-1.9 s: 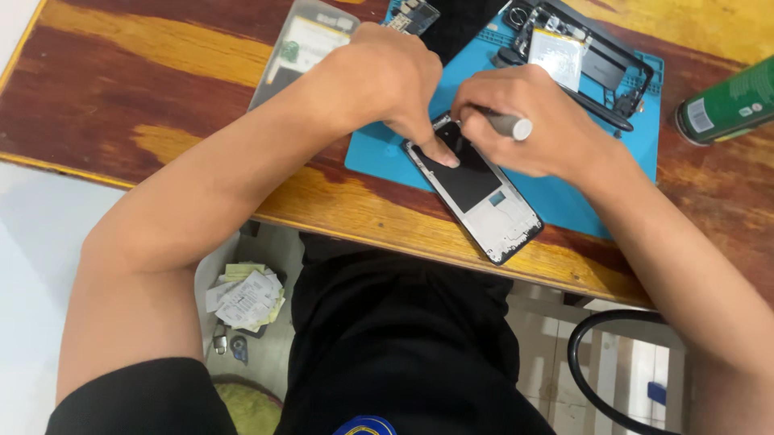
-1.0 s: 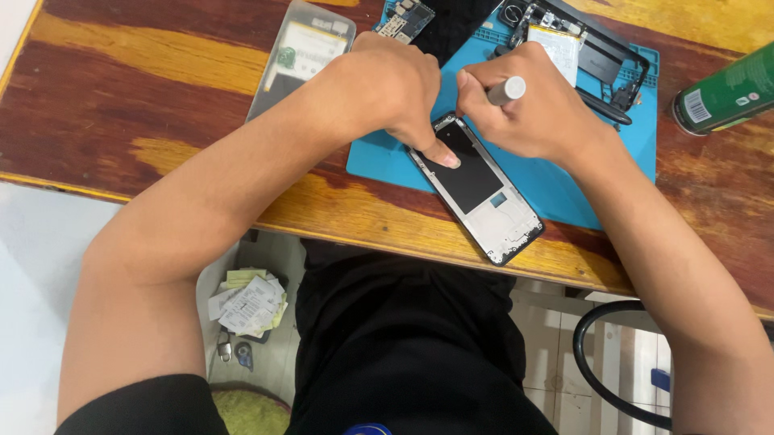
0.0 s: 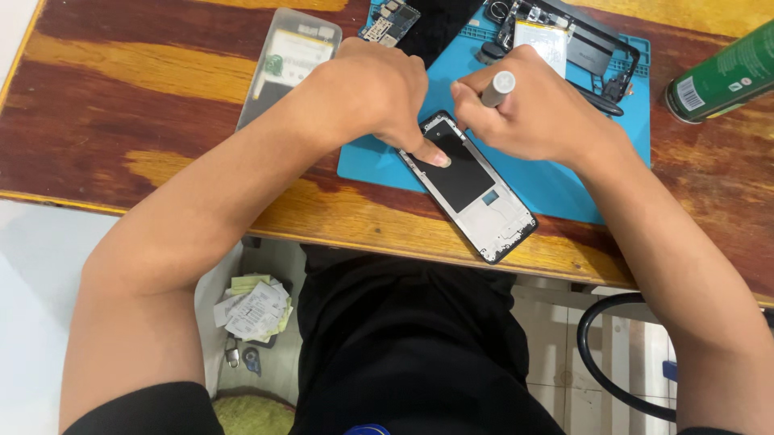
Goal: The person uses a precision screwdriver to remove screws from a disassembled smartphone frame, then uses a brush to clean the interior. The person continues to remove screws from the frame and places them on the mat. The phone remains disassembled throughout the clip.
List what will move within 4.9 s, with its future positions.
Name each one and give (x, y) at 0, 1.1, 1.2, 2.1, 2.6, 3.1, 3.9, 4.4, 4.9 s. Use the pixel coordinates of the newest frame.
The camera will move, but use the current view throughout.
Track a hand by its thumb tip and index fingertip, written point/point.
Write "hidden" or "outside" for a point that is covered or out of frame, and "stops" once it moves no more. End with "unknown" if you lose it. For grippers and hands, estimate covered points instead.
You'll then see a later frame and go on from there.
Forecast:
silver precision screwdriver: (490, 95) (499, 110) (504, 114) (508, 137) (527, 152) (539, 154) (544, 158) (581, 146) (568, 157)
left hand: (436, 169)/(385, 103) (435, 162)/(395, 101) (447, 168)/(463, 88) (442, 171)/(463, 115) (436, 172)/(443, 119) (432, 170)/(440, 118) (429, 167)/(438, 120) (437, 171)/(432, 117) (445, 213)/(476, 138)
right hand: (457, 95)/(492, 117) (469, 112)/(502, 127) (471, 113)/(502, 128) (471, 132)/(487, 138) (477, 136)/(488, 151) (485, 142)/(504, 159) (502, 155)/(518, 171) (540, 140)/(536, 153) (537, 158)/(515, 138)

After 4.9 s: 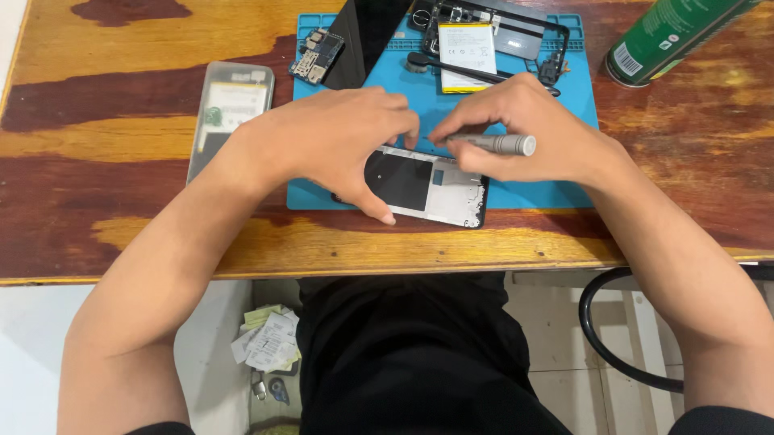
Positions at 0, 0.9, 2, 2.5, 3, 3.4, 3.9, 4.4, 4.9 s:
smartphone frame with silver and black interior: (412, 185) (402, 166) (400, 166) (402, 165) stops
silver precision screwdriver: (491, 144) (470, 145) (460, 145) (479, 129) (471, 132) (474, 127) (496, 119) (509, 115) (509, 116)
left hand: (389, 222)/(404, 144) (379, 213)/(378, 131) (376, 213)/(396, 129) (378, 211)/(395, 129) stops
right hand: (461, 153)/(439, 137) (444, 157)/(424, 137) (430, 158)/(409, 138) (449, 147)/(427, 131) (452, 153)/(426, 134) (455, 151)/(431, 134) (472, 146)/(444, 129) (482, 141)/(455, 127) (483, 138)/(458, 124)

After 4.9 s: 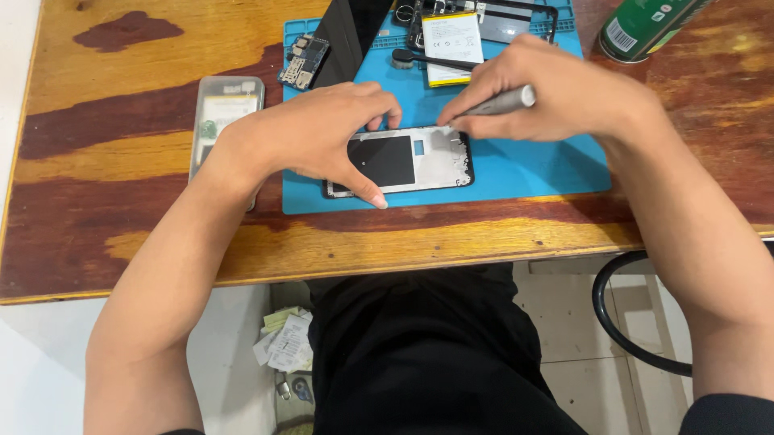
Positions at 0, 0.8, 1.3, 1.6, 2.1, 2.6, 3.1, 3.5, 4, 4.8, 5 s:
smartphone frame with silver and black interior: (398, 161) (396, 160) (392, 162) (380, 170) (377, 173) (378, 172) (378, 171) (379, 168) stops
silver precision screwdriver: (493, 106) (514, 96) (506, 84) (485, 109) (462, 125) (461, 123) (468, 110) (483, 85) (484, 118) (480, 121) (477, 122)
left hand: (375, 209)/(387, 129) (371, 208)/(383, 128) (372, 209)/(371, 128) (381, 194)/(362, 120) (387, 175)/(405, 106) (389, 178)/(405, 108) (387, 176)/(402, 98) (389, 171)/(404, 103) (388, 173)/(393, 109) (392, 170)/(391, 104) (390, 169)/(384, 101)
right hand: (470, 131)/(444, 118) (491, 118)/(472, 108) (461, 105)/(463, 94) (465, 127)/(441, 106) (441, 140)/(422, 117) (438, 136)/(419, 116) (452, 119)/(445, 102) (456, 93)/(438, 89) (450, 127)/(449, 113) (445, 129)/(444, 115) (441, 132)/(442, 116)

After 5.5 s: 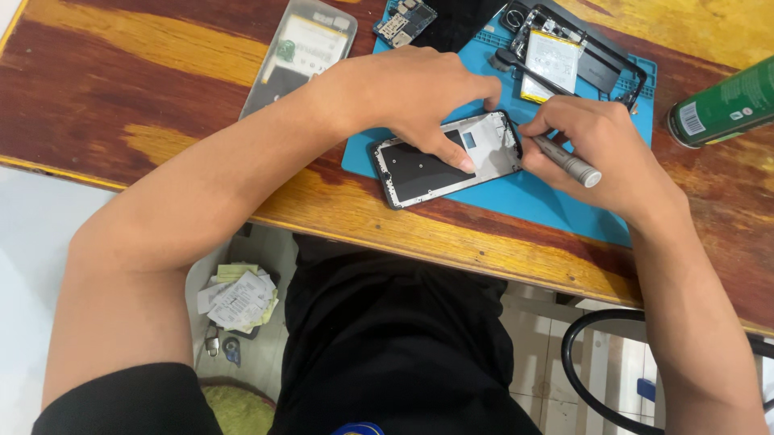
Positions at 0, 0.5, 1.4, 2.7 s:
silver precision screwdriver: (561, 156) (555, 149) (553, 142) (561, 118)
left hand: (462, 171)/(483, 106) (463, 171)/(475, 107) (462, 169)/(480, 109) (465, 173)/(500, 116)
right hand: (524, 154)/(529, 135) (518, 145)/(520, 128) (517, 136)/(525, 122) (536, 108)/(531, 116)

